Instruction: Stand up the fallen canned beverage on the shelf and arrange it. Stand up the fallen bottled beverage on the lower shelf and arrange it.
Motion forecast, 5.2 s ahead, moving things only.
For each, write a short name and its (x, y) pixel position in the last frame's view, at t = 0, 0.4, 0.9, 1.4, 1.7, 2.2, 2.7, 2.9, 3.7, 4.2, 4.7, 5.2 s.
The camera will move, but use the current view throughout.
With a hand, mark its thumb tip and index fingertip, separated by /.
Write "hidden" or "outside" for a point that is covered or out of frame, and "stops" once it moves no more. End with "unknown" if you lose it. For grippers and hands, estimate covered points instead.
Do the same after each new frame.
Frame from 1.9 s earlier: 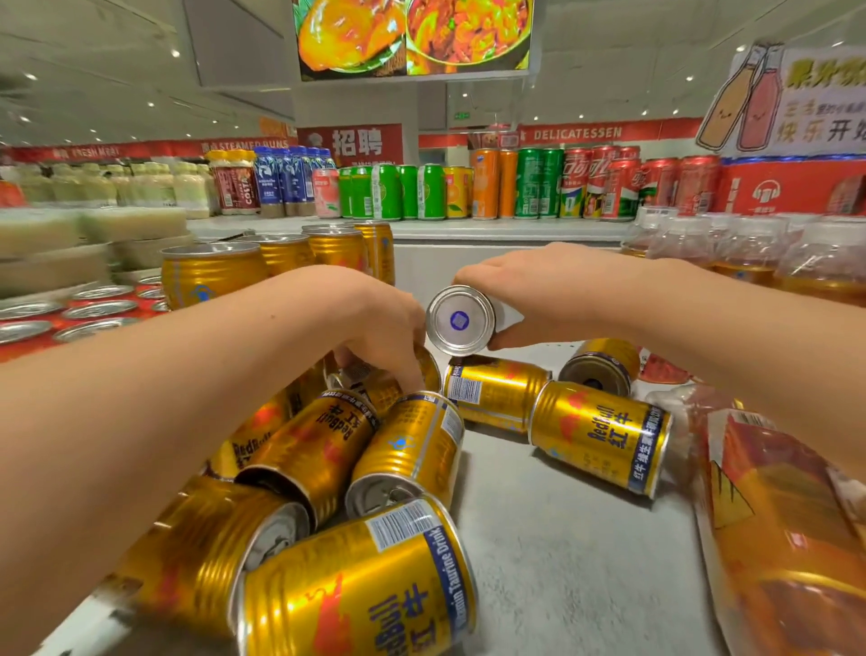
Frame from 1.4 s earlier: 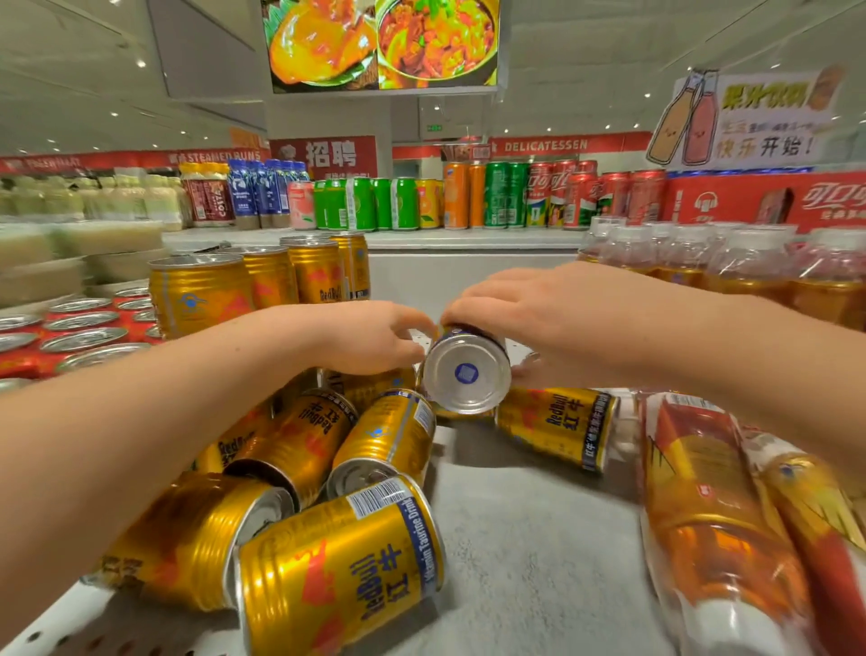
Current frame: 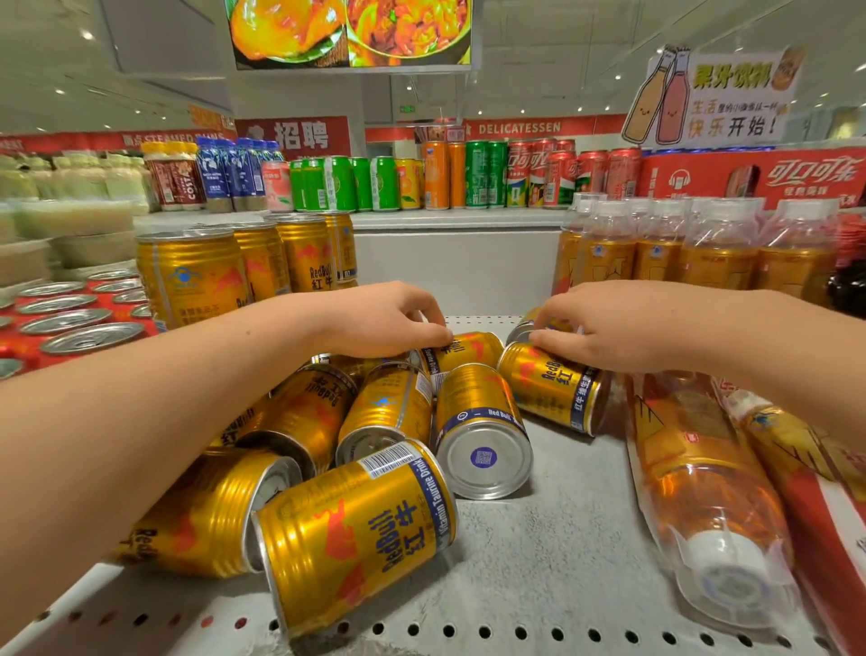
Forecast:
gold Red Bull can: (463, 354) (460, 352) (443, 353) (437, 356) (436, 356) (436, 356) (436, 356) (436, 356) (436, 356) (436, 356) (436, 356) hidden
gold Red Bull can: (530, 329) (525, 333) (532, 334) (533, 332) (531, 328) (551, 277) (584, 385) (587, 448) (525, 538) (528, 514) stops
left hand: (458, 330)/(449, 329) (459, 325)/(447, 322) (446, 329)/(432, 331) (445, 327)/(435, 331) (451, 301)/(446, 302) (483, 253)/(475, 245) (533, 386)/(531, 382) (528, 529)/(511, 473) outside outside outside outside
right hand: (526, 335)/(535, 329) (512, 333)/(520, 329) (529, 320)/(516, 309) (519, 345)/(518, 310) (519, 340)/(516, 297) (540, 283)/(544, 234) (573, 410)/(568, 320) (568, 510)/(567, 378) (463, 633)/(519, 495) outside outside outside

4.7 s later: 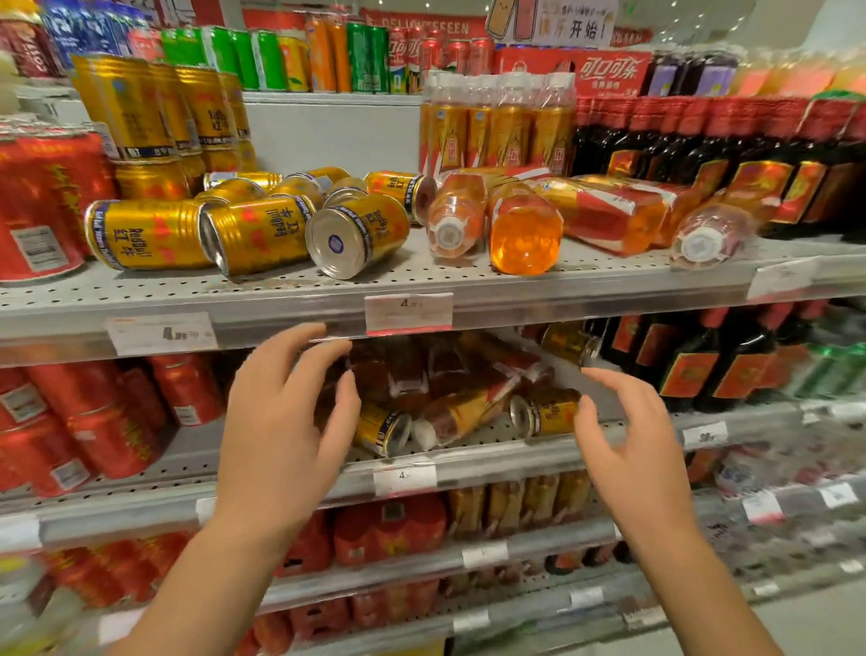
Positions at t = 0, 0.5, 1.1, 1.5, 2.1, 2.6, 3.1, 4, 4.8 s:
gold Red Bull can: (547, 413) (547, 413) (563, 407) (558, 408) (558, 400) (383, 437) (209, 444) (191, 428) (195, 430)
gold Red Bull can: (568, 342) (568, 342) (576, 341) (568, 349) (601, 350) (469, 402) (276, 434) (250, 442) (240, 445)
amber drink bottle with red label: (313, 417) (313, 417) (313, 417) (313, 417) (313, 417) (313, 417) (313, 417) (313, 417) (274, 394)
left hand: (345, 378)/(341, 346) (548, 434)/(530, 405) (565, 418)/(543, 379) (566, 423)/(540, 379) (572, 416)/(542, 374) (412, 459)/(375, 418) (217, 463)/(186, 451) (216, 459)/(215, 439) (244, 456)/(231, 414)
right hand: (581, 398)/(578, 368) (633, 454)/(623, 422) (581, 360)/(584, 328) (563, 366)/(583, 339) (597, 369)/(613, 332) (469, 428)/(480, 369) (255, 469)/(283, 404) (221, 470)/(263, 419) (278, 419)/(304, 387)

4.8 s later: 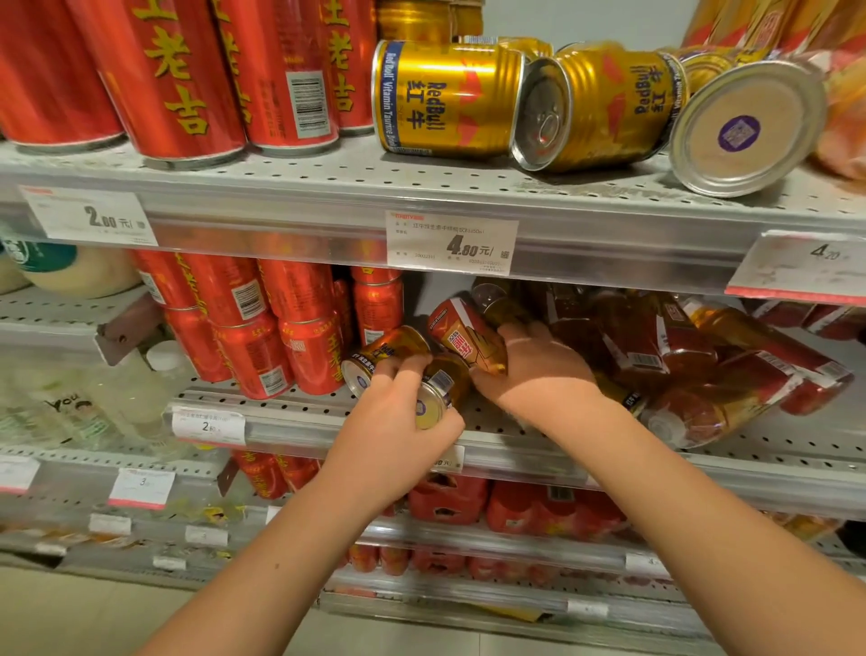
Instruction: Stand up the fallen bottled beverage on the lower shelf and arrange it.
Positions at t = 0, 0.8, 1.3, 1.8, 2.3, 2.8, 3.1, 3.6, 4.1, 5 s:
gold Red Bull can: (386, 358) (397, 343) (393, 346) (381, 354) stops
gold Red Bull can: (437, 388) (433, 385) (442, 382) (417, 377) stops
amber drink bottle with red label: (468, 334) (471, 333) (537, 351) (840, 419) outside outside outside outside outside (804, 358)
amber drink bottle with red label: (724, 402) (724, 402) (724, 402) (724, 402) (724, 402) (724, 402) (724, 402) (724, 402) (724, 402) (724, 381)
amber drink bottle with red label: (774, 352) (774, 352) (774, 352) (774, 352) (774, 352) (774, 352) (782, 363) (748, 348) (737, 300) (768, 314)
left hand: (456, 406)/(435, 351) (432, 409)/(419, 361) (443, 412)/(423, 361) (581, 408)/(574, 388) (801, 418)/(762, 368) (828, 383)/(799, 338) (795, 344)/(810, 322) (753, 349)/(764, 315) (786, 328)/(785, 299) (824, 402)/(775, 348)
right hand: (475, 366)/(499, 332) (471, 382)/(500, 320) (527, 404)/(570, 348) (838, 463)/outside outside outside outside outside outside outside

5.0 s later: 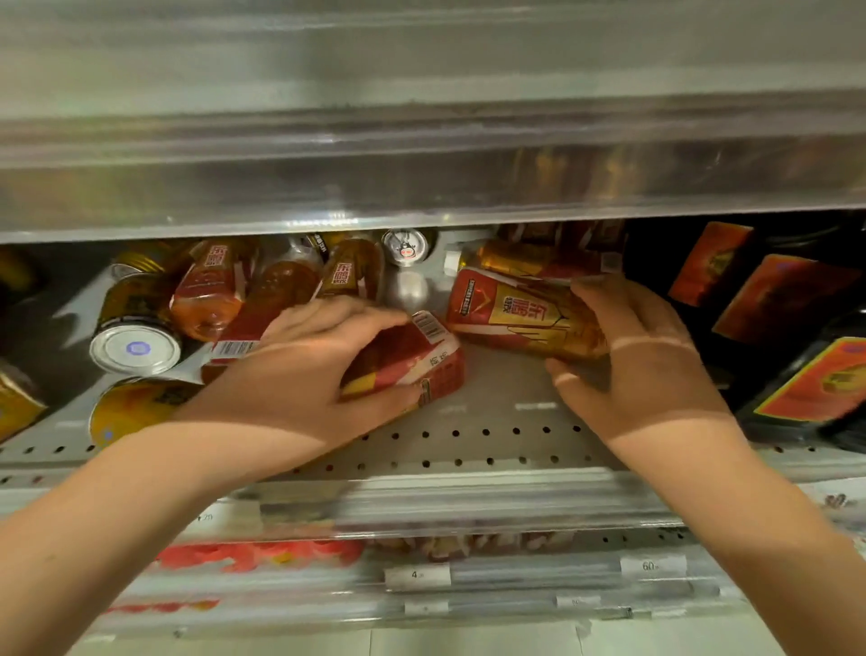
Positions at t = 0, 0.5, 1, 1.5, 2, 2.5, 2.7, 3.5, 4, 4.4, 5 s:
amber drink bottle with red label: (379, 365) (382, 394) (525, 379) (571, 377) stops
gold Red Bull can: (142, 410) (142, 410) (142, 410) (142, 410) (142, 410) (148, 434) (113, 422) (75, 410) (75, 410) (75, 410) (91, 382)
gold Red Bull can: (138, 326) (138, 326) (138, 326) (138, 326) (138, 326) (138, 326) (138, 326) (114, 317) (91, 323) (61, 331) (15, 313)
left hand: (418, 391)/(416, 313) (394, 447)/(374, 346) (530, 410)/(530, 316) (438, 453)/(425, 410) (93, 431)/(111, 370) (116, 467)/(150, 366) (60, 463)/(114, 370) (67, 308)/(81, 267) (88, 326)/(118, 284) (58, 351)/(88, 302) (37, 305)/(28, 274)
right hand: (556, 364)/(568, 286) (566, 446)/(553, 451) (611, 529)/(591, 497) (580, 509)/(548, 489) (316, 404)/(307, 334) (193, 397)/(215, 345) (187, 404)/(195, 361) (83, 333)/(113, 287) (64, 332)/(89, 293) (89, 327)/(70, 278) (46, 396)/(69, 327)

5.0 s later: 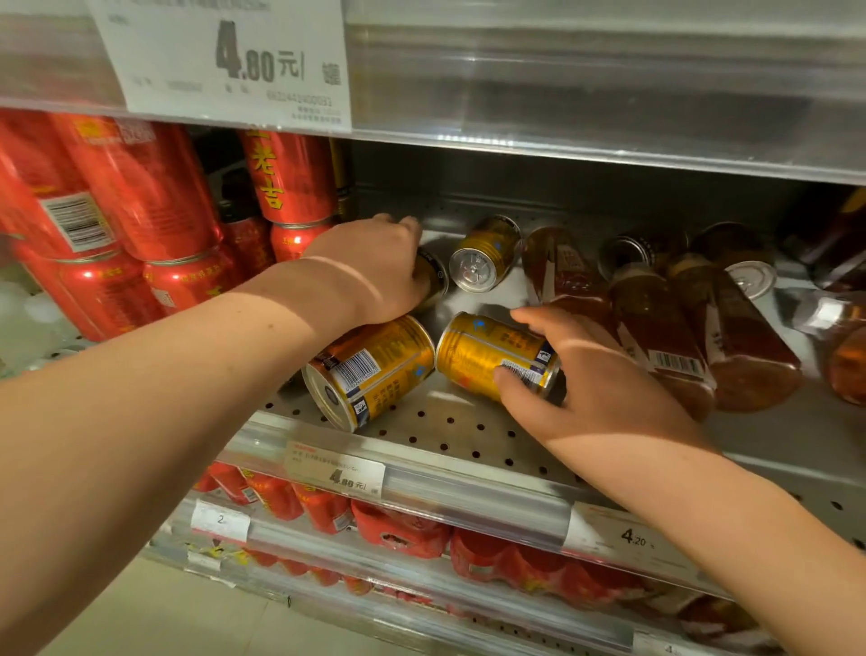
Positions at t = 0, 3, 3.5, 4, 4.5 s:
gold Red Bull can: (498, 358) (509, 344) stops
gold Red Bull can: (422, 277) hidden (422, 295) stops
amber drink bottle with red label: (656, 338) (656, 338) (715, 332) (706, 345) (702, 369)
amber drink bottle with red label: (731, 331) (731, 331) (734, 332) (723, 329) (803, 379)
left hand: (430, 273)/(411, 242) (605, 248)/(582, 246) (742, 375)/(644, 322) (719, 392)/(636, 330) (740, 430)/(650, 354)
right hand: (498, 367)/(506, 302) (692, 364)/(676, 315) (766, 380)/(781, 335) (711, 330)/(733, 324) (812, 396)/(823, 332)

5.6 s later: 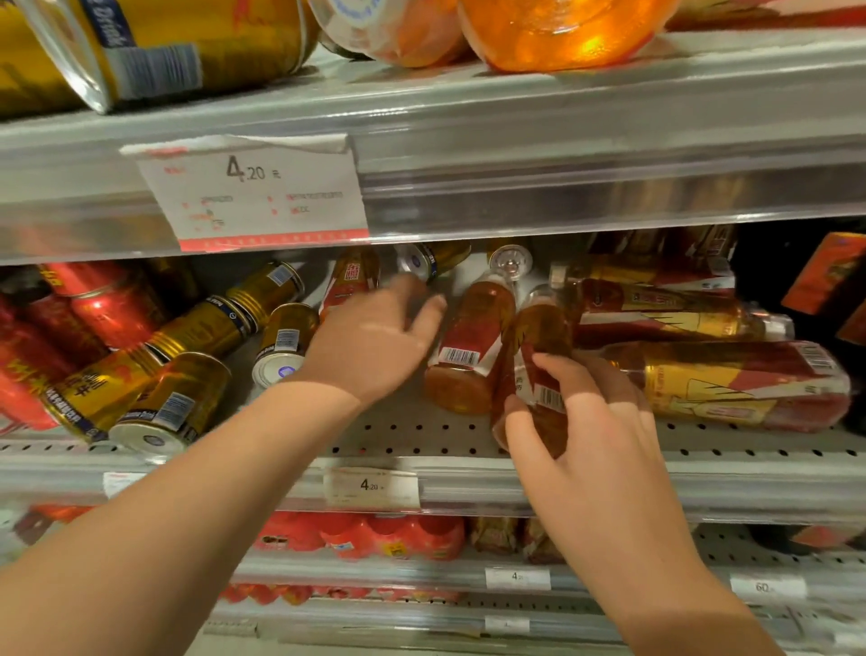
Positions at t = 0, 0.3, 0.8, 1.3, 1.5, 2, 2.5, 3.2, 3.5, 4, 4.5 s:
amber drink bottle with red label: (350, 281) (356, 278) (380, 332) (387, 374) (386, 376) (392, 385) stops
amber drink bottle with red label: (537, 372) (533, 373) (534, 369) (538, 400) stops
gold Red Bull can: (433, 258) (433, 258) (433, 258) (433, 258) (433, 258) (433, 258) (446, 255) (369, 263) (322, 280) (297, 288) (273, 299)
gold Red Bull can: (510, 258) (510, 258) (510, 258) (510, 258) (510, 258) (510, 258) (503, 242) (487, 227) (385, 251) (372, 260) (336, 266)
left hand: (447, 298)/(432, 294) (383, 316)/(358, 272) (414, 366)/(389, 311) (410, 398)/(391, 355) (381, 391)/(384, 356) (406, 287)/(386, 245) (450, 261)/(442, 236) (368, 281)/(368, 248) (312, 298)/(312, 249) (288, 306)/(290, 262) (265, 299)/(268, 276)
right hand: (516, 403)/(535, 349) (510, 405)/(521, 352) (497, 407)/(506, 353) (446, 365)/(447, 315) (413, 386)/(411, 340) (461, 284)/(465, 253) (491, 245)/(508, 214) (466, 244)/(497, 214) (367, 267)/(379, 239) (350, 273)/(365, 226) (314, 270)/(343, 277)

